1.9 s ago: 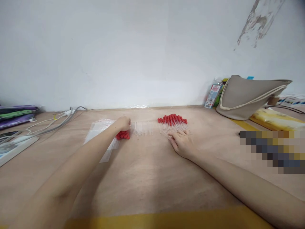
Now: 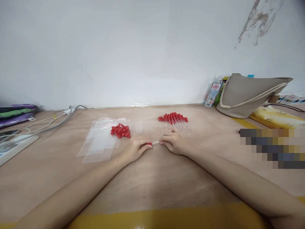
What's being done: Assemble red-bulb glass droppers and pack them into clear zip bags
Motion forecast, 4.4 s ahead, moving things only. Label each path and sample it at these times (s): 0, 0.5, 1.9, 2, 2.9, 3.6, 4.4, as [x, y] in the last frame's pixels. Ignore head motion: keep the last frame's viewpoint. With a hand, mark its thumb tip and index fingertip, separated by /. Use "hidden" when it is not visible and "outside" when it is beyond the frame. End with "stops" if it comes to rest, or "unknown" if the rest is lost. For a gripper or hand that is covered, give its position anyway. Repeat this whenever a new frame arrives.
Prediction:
red rubber bulb: [149, 144] [148, 145] [162, 119] [161, 118] hidden hidden hidden
clear glass dropper tube: hidden hidden hidden hidden [156, 128] [165, 135] [164, 135]
left hand: [152, 146]/[153, 146] [153, 147]/[153, 147] [151, 146]/[150, 144] [151, 146]/[150, 144] [150, 146]/[150, 145] [122, 127]/[117, 128] [141, 131]/[141, 128]
right hand: [162, 142]/[161, 143] [160, 143]/[163, 148] [161, 121]/[164, 123] [159, 122]/[162, 123] [156, 124]/[157, 125] [170, 138]/[170, 140] [170, 138]/[167, 138]

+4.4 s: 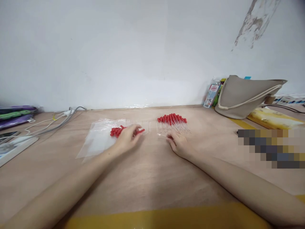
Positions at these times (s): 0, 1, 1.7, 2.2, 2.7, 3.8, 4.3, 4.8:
red rubber bulb: [141, 132] [150, 146] [149, 148] [150, 146] [160, 116] hidden hidden hidden
clear glass dropper tube: [163, 135] [159, 146] [158, 147] [157, 147] [162, 124] hidden hidden hidden
clear glass dropper tube: hidden hidden hidden hidden hidden hidden [161, 129] [168, 132]
left hand: [140, 132]/[141, 129] [151, 147]/[154, 148] [153, 150]/[153, 150] [153, 148]/[155, 146] [151, 148]/[153, 141] [151, 148]/[152, 144] [127, 124]/[128, 125] [124, 128]/[125, 128]
right hand: [169, 138]/[166, 139] [164, 146]/[159, 146] [161, 146]/[160, 149] [160, 147]/[162, 150] [162, 122]/[163, 126] [157, 128]/[159, 128] [163, 130]/[165, 131] [172, 134]/[173, 136]

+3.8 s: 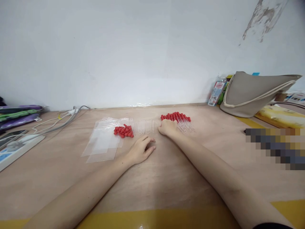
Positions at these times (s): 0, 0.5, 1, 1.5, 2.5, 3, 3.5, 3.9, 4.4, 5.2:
red rubber bulb: hidden hidden [124, 122] [127, 110] [153, 140] [153, 144] [152, 146] [153, 147] [156, 136] [165, 117]
clear glass dropper tube: hidden [164, 127] [171, 131] [168, 131] [161, 140] [161, 144] [161, 146] [160, 147] [165, 139] hidden
left hand: [154, 147]/[155, 143] [130, 123]/[131, 124] [127, 127]/[128, 127] [127, 113]/[127, 106] [155, 144]/[155, 138] [155, 145]/[158, 145] [157, 148]/[159, 147] [157, 149]/[159, 149] [154, 145]/[155, 135] [153, 146]/[153, 145]
right hand: [160, 126]/[162, 127] [166, 129]/[168, 130] [175, 133]/[176, 135] [173, 135]/[169, 133] [166, 144]/[165, 145] [165, 145]/[165, 148] [165, 145]/[163, 147] [162, 147]/[162, 151] [167, 139]/[167, 144] [163, 121]/[166, 124]

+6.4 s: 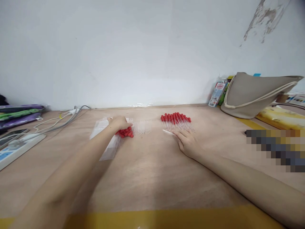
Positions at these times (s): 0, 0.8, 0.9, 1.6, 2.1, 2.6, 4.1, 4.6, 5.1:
red rubber bulb: hidden [150, 144] [149, 144] [153, 141] [154, 145] [152, 146] [158, 117] stops
clear glass dropper tube: [168, 132] [169, 132] [168, 134] [161, 141] [161, 144] [161, 145] hidden hidden hidden
left hand: [132, 124]/[126, 127] [150, 144]/[148, 143] [152, 146]/[151, 141] [154, 143]/[155, 143] [154, 145]/[157, 146] [156, 147]/[157, 147] [151, 146]/[153, 144] stops
right hand: [178, 136]/[171, 133] [177, 137]/[171, 133] [175, 138]/[170, 135] [167, 142]/[164, 143] [166, 145]/[164, 146] [168, 144]/[164, 146] [160, 121]/[161, 122] [158, 121]/[160, 122] [151, 126]/[153, 126]

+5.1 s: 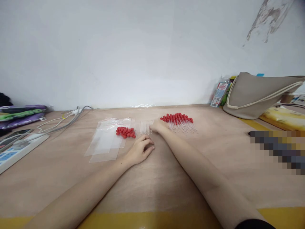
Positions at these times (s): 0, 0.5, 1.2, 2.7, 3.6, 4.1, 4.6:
red rubber bulb: hidden hidden hidden [156, 141] [156, 142] [156, 148] [157, 149]
clear glass dropper tube: [151, 128] [161, 129] [168, 134] [166, 139] [164, 143] [165, 146] [164, 149]
left hand: [153, 147]/[155, 146] [136, 132]/[133, 134] [133, 124]/[129, 129] [154, 142]/[157, 142] [156, 143]/[158, 142] [158, 148]/[160, 147] [160, 150]/[161, 149]
right hand: [153, 127]/[155, 127] [165, 132]/[166, 133] [173, 140]/[170, 138] [171, 142]/[169, 142] [168, 145]/[167, 146] [169, 146]/[167, 147] [165, 148]/[168, 152]

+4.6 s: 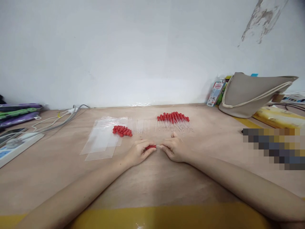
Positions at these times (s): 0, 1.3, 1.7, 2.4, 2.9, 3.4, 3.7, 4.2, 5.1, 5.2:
red rubber bulb: [151, 147] [158, 117] stops
clear glass dropper tube: [159, 147] hidden hidden [160, 125] [160, 125] [160, 125] [160, 125] [160, 125] hidden hidden
red rubber bulb: hidden [144, 140] [143, 138] [148, 139] [150, 139] [151, 146] [151, 147] [150, 145] [165, 116] [164, 115]
clear glass dropper tube: hidden hidden [153, 128] [163, 137] [159, 141] [160, 146] [159, 147] [158, 145] hidden hidden
left hand: [155, 148]/[157, 147] [147, 141]/[146, 141] [145, 139]/[145, 140] [151, 141]/[151, 140] [153, 142]/[154, 141] [155, 148]/[157, 148] [155, 149]/[156, 148] [154, 147]/[155, 143] [151, 145]/[152, 144] [151, 145]/[152, 143]
right hand: [161, 146]/[164, 150] [157, 122]/[160, 123] [157, 126]/[157, 128] [170, 140]/[166, 139] [164, 144]/[162, 144] [165, 145]/[162, 146] [163, 146]/[164, 149] [162, 145]/[163, 148] [164, 120]/[165, 122] [161, 121]/[162, 122]

